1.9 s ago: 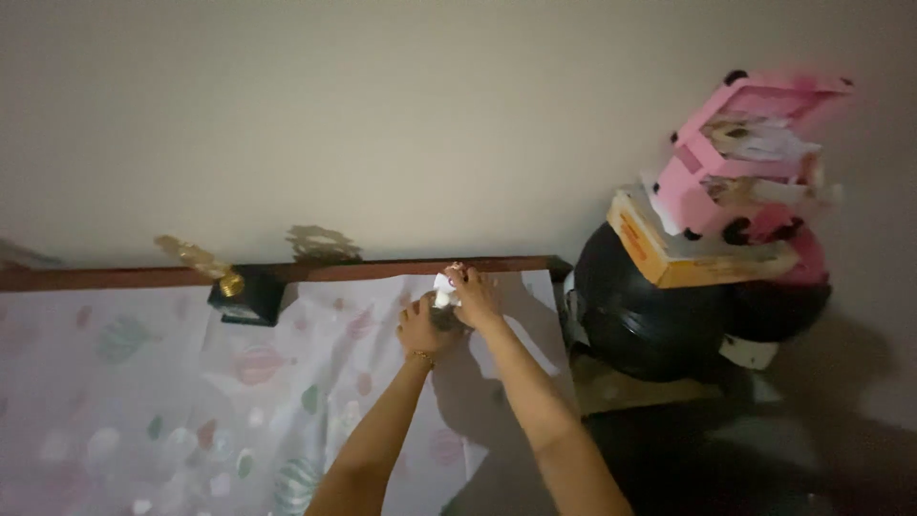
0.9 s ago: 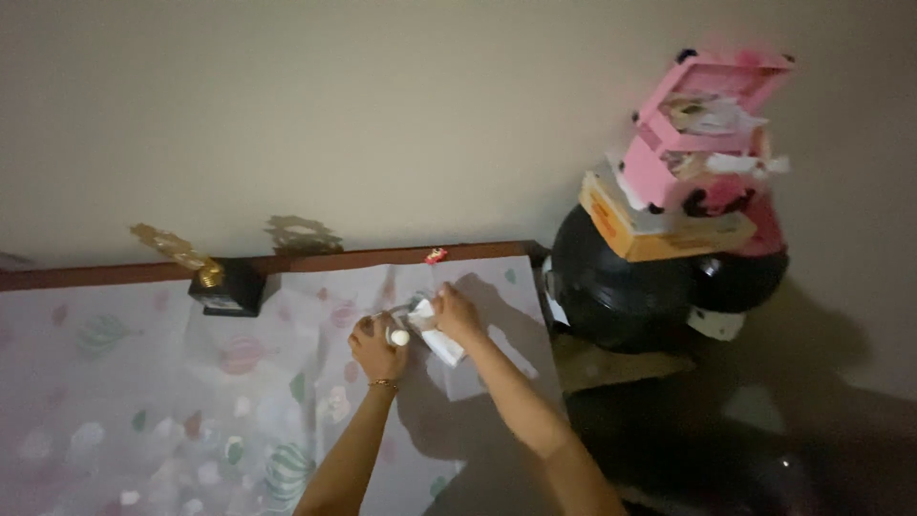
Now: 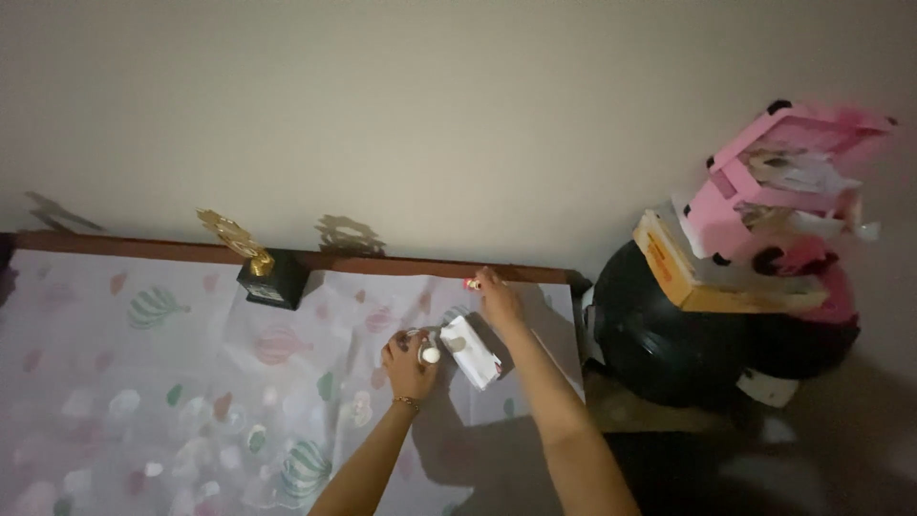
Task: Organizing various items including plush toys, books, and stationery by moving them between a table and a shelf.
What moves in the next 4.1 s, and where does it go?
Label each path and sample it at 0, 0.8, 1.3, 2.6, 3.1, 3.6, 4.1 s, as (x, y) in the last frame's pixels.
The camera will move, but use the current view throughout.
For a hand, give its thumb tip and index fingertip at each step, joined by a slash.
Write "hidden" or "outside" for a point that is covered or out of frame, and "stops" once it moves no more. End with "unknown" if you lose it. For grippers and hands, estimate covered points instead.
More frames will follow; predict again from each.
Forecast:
small clear bottle with white cap: (426, 354) (428, 360) (429, 361) outside outside outside hidden
small white carton: (470, 353) (470, 353) (470, 370) outside outside hidden hidden
pink bear keychain: (473, 284) (521, 278) (474, 346) outside outside hidden hidden
left hand: (433, 360)/(426, 335) (437, 368)/(428, 337) (442, 365)/(432, 342) outside outside unknown
right hand: (486, 296)/(478, 274) (516, 280)/(520, 273) (458, 377)/(474, 340) outside outside unknown

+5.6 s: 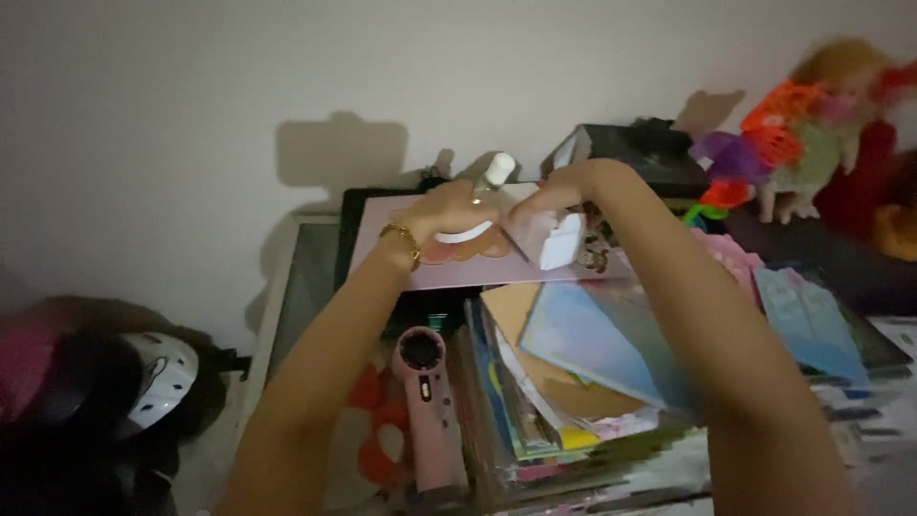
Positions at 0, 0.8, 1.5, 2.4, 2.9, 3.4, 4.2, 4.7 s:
small clear bottle with white cap: (490, 182) (482, 185) (458, 182) (501, 178) (511, 195) hidden hidden hidden
small white carton: (545, 232) (567, 245) (567, 245) (545, 218) (537, 201) (542, 213) (589, 273) (621, 315)
pink bear keychain: hidden (565, 157) (486, 218) (503, 244) (503, 244) (503, 244) (503, 244) hidden
left hand: (509, 224)/(485, 205) (505, 217)/(491, 212) (479, 201)/(467, 204) (496, 197)/(484, 190) (498, 203)/(512, 198) (523, 174)/(513, 178) (520, 193)/(519, 196) (458, 385)/(442, 363)
right hand: (497, 235)/(541, 207) (561, 150)/(569, 181) (496, 234)/(502, 219) (524, 264)/(533, 250) (526, 201)/(514, 156) (551, 221)/(554, 221) (536, 238)/(537, 227) (513, 396)/(514, 369)

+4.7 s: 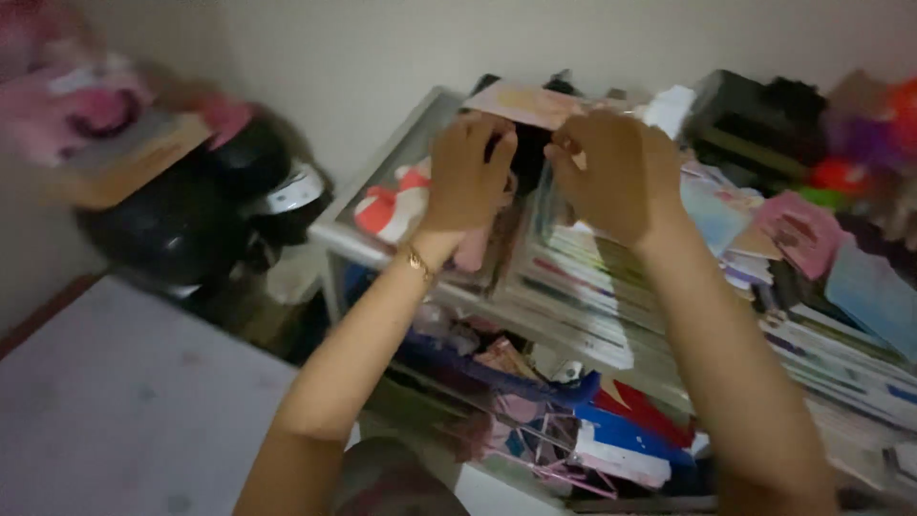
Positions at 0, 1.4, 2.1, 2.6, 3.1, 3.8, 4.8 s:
left hand: (516, 134)/(511, 128) outside outside outside outside unknown
right hand: (553, 154)/(562, 152) outside outside outside outside outside outside

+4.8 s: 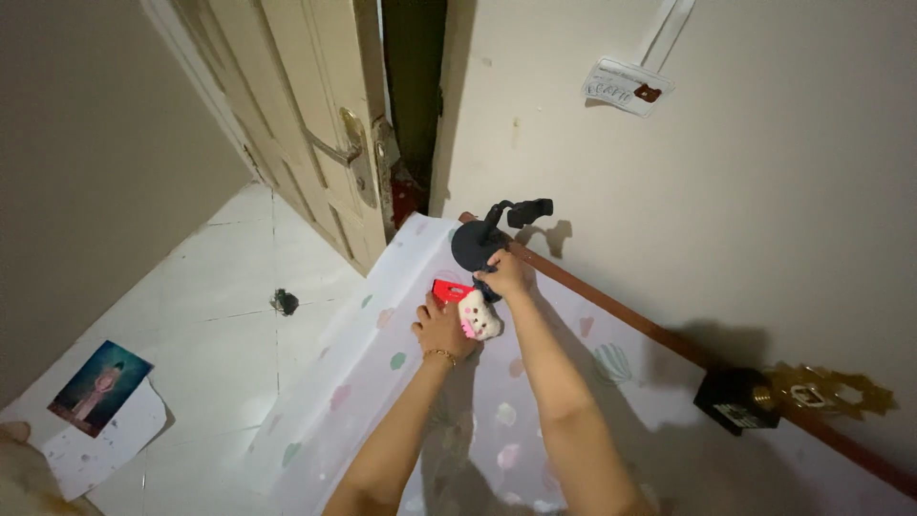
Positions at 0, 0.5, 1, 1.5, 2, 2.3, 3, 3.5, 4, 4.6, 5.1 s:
cream bear plush with red box: (470, 312) (448, 308) (449, 314) (511, 333) outside outside outside outside outside hidden hidden
black phone stand with round base: (483, 239) (482, 240) (495, 267) (581, 364) outside outside outside outside outside hidden hidden
left hand: (478, 343)/(457, 312) (455, 327)/(420, 302) (458, 335)/(424, 310) (528, 355)/(504, 328) outside outside outside outside outside unknown
right hand: (475, 275)/(486, 266) (472, 256)/(488, 244) (486, 256)/(497, 248) (577, 351)/(588, 345) outside outside outside outside outside unknown

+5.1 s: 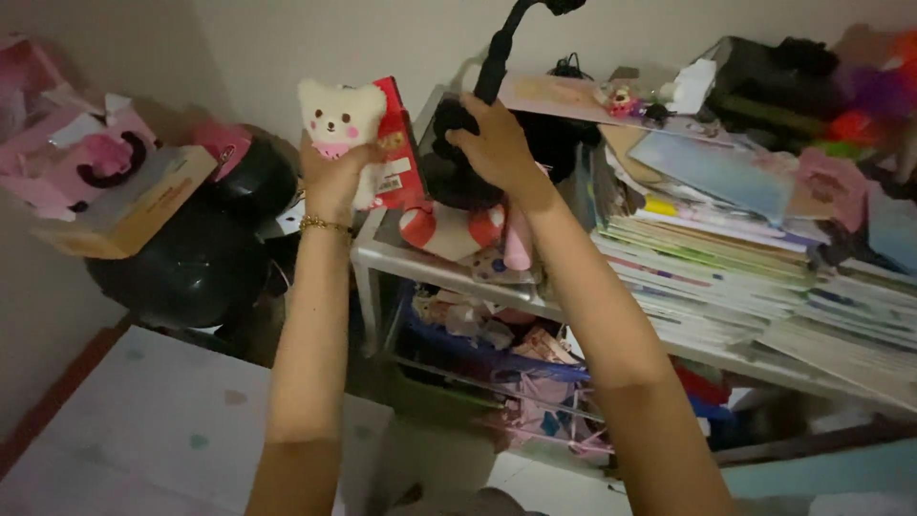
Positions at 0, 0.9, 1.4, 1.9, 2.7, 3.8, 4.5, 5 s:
cream bear plush with red box: (354, 140) (399, 209) (413, 226) (382, 201) (261, 201) (343, 236) (410, 204) (440, 194)
black phone stand with round base: (473, 140) (462, 161) (472, 185) (477, 175) (404, 165) (437, 133) stops
red and cream plush toy: (451, 226) (451, 226) (451, 226) (444, 207) (332, 182) (417, 212) (476, 175) (510, 141)
left hand: (383, 154)/(346, 117) (420, 219)/(412, 203) (432, 242)/(407, 211) (409, 207)/(397, 195) (306, 220)/(280, 186) (373, 253)/(360, 213) (442, 220)/(431, 184) (463, 210)/(433, 177)
right hand: (449, 130)/(461, 95) (475, 151)/(488, 122) (475, 159)/(491, 128) (477, 136)/(498, 108) (415, 153)/(424, 124) (463, 219)/(472, 189) (484, 244)/(476, 198) (502, 183)/(506, 140)

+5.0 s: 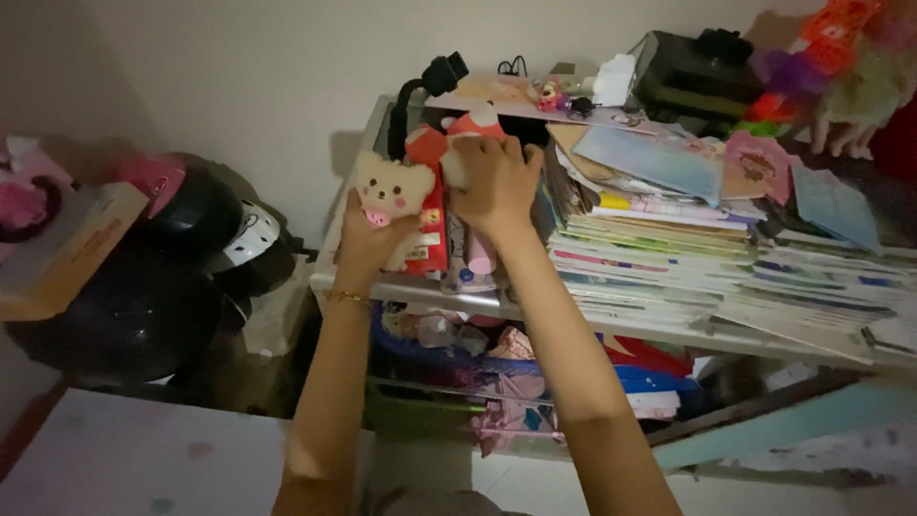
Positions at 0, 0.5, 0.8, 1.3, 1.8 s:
cream bear plush with red box: (397, 206) (426, 208) (438, 202) (436, 196) (427, 202)
red and cream plush toy: (461, 146) (477, 139) (477, 144) (482, 139) (492, 135)
left hand: (423, 219)/(388, 189) (444, 223)/(392, 187) (430, 207)/(404, 186) (437, 208)/(402, 183) (419, 218)/(385, 187)
right hand: (458, 189)/(457, 145) (476, 178)/(481, 136) (481, 189)/(480, 141) (473, 186)/(476, 148) (449, 180)/(445, 157)

